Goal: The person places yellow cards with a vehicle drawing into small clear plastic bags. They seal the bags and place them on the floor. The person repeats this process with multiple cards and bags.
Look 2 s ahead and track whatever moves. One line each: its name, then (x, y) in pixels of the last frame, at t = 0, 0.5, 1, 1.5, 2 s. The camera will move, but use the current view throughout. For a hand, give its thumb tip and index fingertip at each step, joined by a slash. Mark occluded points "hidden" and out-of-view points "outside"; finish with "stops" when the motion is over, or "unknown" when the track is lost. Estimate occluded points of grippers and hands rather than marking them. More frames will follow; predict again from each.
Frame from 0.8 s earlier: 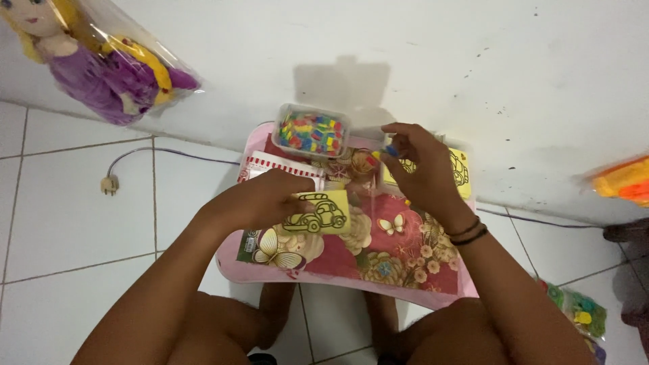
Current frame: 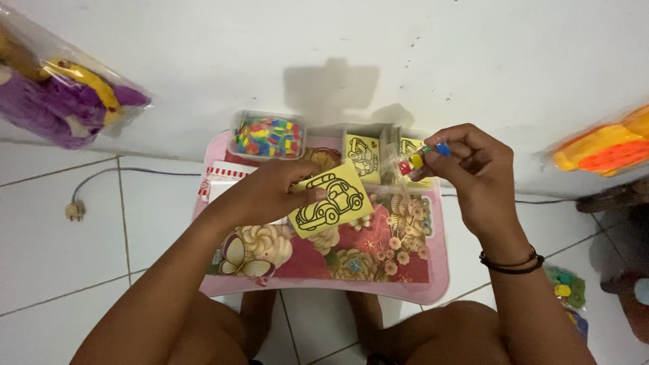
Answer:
yellow vehicle card in clear plastic bag: (331, 199) (358, 201) (354, 200) (343, 205) (342, 207)
strip of small colorful paint pots: (423, 158) (403, 178) (389, 182) (387, 178) (360, 192)
left hand: (324, 191)/(333, 177) (348, 189)/(357, 182) (343, 190)/(353, 185) (333, 192)/(344, 188) (340, 193)/(347, 192)
right hand: (428, 156)/(426, 142) (416, 172)/(413, 170) (400, 176)/(407, 172) (398, 171)/(403, 173) (370, 185)/(379, 184)

